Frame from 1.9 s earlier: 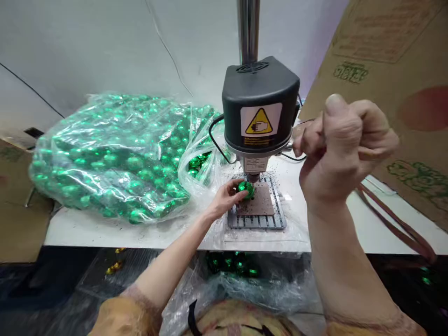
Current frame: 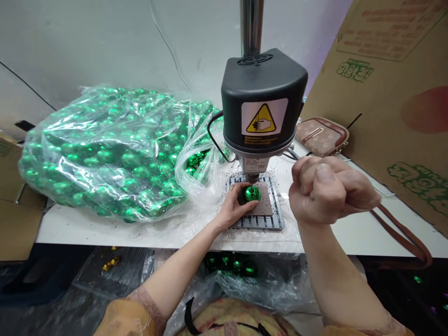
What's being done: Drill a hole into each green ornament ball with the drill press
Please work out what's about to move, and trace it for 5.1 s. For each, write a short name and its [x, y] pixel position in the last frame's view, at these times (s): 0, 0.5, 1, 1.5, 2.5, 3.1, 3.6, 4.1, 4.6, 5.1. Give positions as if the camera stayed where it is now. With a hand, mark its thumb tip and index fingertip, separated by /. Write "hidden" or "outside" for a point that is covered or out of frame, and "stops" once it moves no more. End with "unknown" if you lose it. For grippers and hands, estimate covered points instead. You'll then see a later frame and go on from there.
shiny green ornament ball: [251, 193] [252, 193] [246, 231] hidden hidden hidden hidden hidden hidden hidden
shiny green ornament ball: hidden hidden hidden hidden [201, 176] [234, 232] [237, 249] [234, 194] [242, 189] [251, 193]
left hand: [258, 200]/[250, 186] [258, 200]/[250, 186] [255, 244]/[246, 223] [224, 296]/[234, 285] [191, 161]/[204, 160] [224, 221]/[230, 214] [225, 242]/[235, 231] [230, 187]/[228, 181] [247, 191]/[238, 180] [258, 201]/[251, 185]
right hand: [312, 165]/[326, 195] [312, 171]/[320, 198] [334, 90]/[341, 140] [333, 93]/[338, 147] [325, 108]/[326, 156] [324, 110]/[322, 156] [342, 95]/[310, 139] [330, 103]/[325, 152] [334, 105]/[335, 156] [336, 108]/[336, 157]

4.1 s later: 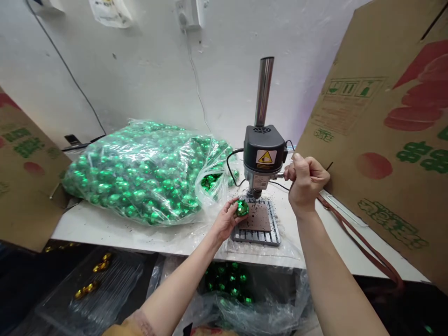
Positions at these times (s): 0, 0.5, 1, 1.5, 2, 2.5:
shiny green ornament ball: [242, 208] [248, 206] [254, 210] stops
left hand: [239, 200]/[237, 198] [252, 207]/[244, 199] [260, 217]/[254, 204] stops
right hand: [295, 153]/[299, 176] [297, 154]/[303, 177] [298, 155]/[302, 178] [297, 168]/[301, 189] [294, 175]/[303, 196] [292, 183]/[303, 201]

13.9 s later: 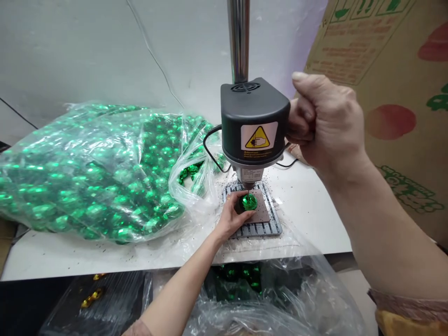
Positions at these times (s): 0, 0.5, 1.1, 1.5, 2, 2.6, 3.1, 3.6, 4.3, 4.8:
drill press feed lever: [289, 142] [286, 158] [285, 162] [285, 163] [286, 167] [286, 152] stops
shiny green ornament ball: [249, 203] [249, 202] [249, 203] [249, 203] [250, 203] [239, 208] [233, 231] hidden hidden hidden
left hand: [256, 210]/[248, 193] [256, 211]/[247, 194] [256, 211]/[247, 195] [256, 211]/[247, 195] [256, 210]/[247, 195] [249, 212]/[237, 199] [224, 229]/[236, 226] [213, 232]/[224, 224] [200, 183]/[199, 171] [224, 188]/[219, 185]
right hand: [291, 74]/[313, 116] [311, 136]/[324, 182] [300, 169]/[324, 195] [292, 180]/[322, 203] [288, 189]/[319, 208] [291, 114]/[321, 152] [295, 111]/[310, 150] [293, 113]/[321, 151] [298, 113]/[311, 155] [300, 111]/[320, 152]

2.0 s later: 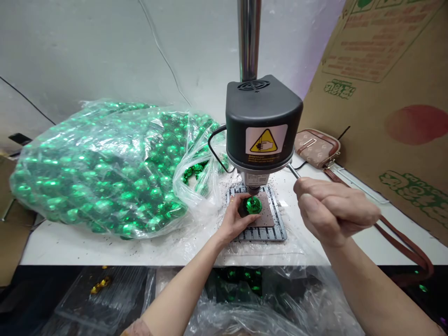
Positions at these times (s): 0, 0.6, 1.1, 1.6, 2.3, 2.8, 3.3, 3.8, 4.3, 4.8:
drill press feed lever: [293, 172] [295, 158] [294, 160] [294, 159] [294, 157] [296, 157] [299, 158] [300, 158] [296, 161] [293, 166]
shiny green ornament ball: [253, 205] [242, 210] [234, 234] hidden hidden hidden hidden hidden hidden hidden
shiny green ornament ball: hidden hidden hidden hidden hidden [226, 195] [245, 200] [251, 204] stops
left hand: [259, 214]/[250, 197] [253, 215]/[240, 201] [225, 232]/[238, 229] [215, 234]/[226, 227] [203, 183]/[203, 171] [227, 189]/[223, 186] [246, 201]/[238, 192] [258, 211]/[248, 196] [260, 215]/[249, 198] [261, 215]/[249, 199]
right hand: [295, 196]/[330, 219] [302, 116]/[335, 159] [307, 113]/[322, 156] [305, 115]/[335, 158] [310, 115]/[323, 161] [312, 112]/[334, 158] [316, 107]/[329, 158] [320, 98]/[333, 157] [317, 137]/[332, 183] [316, 175]/[334, 205]

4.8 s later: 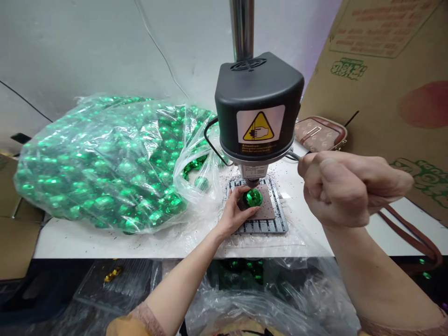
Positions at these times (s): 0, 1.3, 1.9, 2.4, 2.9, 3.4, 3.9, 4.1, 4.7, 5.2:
drill press feed lever: [293, 156] [294, 156] [295, 145] [294, 147] [295, 148] [297, 149] [301, 147] stops
shiny green ornament ball: [202, 184] [202, 184] [202, 184] [204, 183] [205, 182] [222, 189] [236, 192] [241, 191] [246, 194] [251, 198]
left hand: [262, 208]/[249, 192] [260, 207]/[249, 191] [254, 301]/[251, 277] [205, 177]/[200, 174] [206, 190]/[212, 183] [211, 176]/[220, 176] [242, 192]/[232, 185] [248, 194]/[236, 186] [254, 199]/[243, 188] [258, 205]/[249, 190]
right hand: [319, 165]/[338, 197] [304, 170]/[333, 199] [315, 87]/[338, 143] [315, 89]/[336, 143] [317, 89]/[334, 145] [319, 88]/[324, 145] [325, 77]/[327, 145] [325, 80]/[324, 145] [327, 71]/[330, 145] [326, 74]/[335, 145]

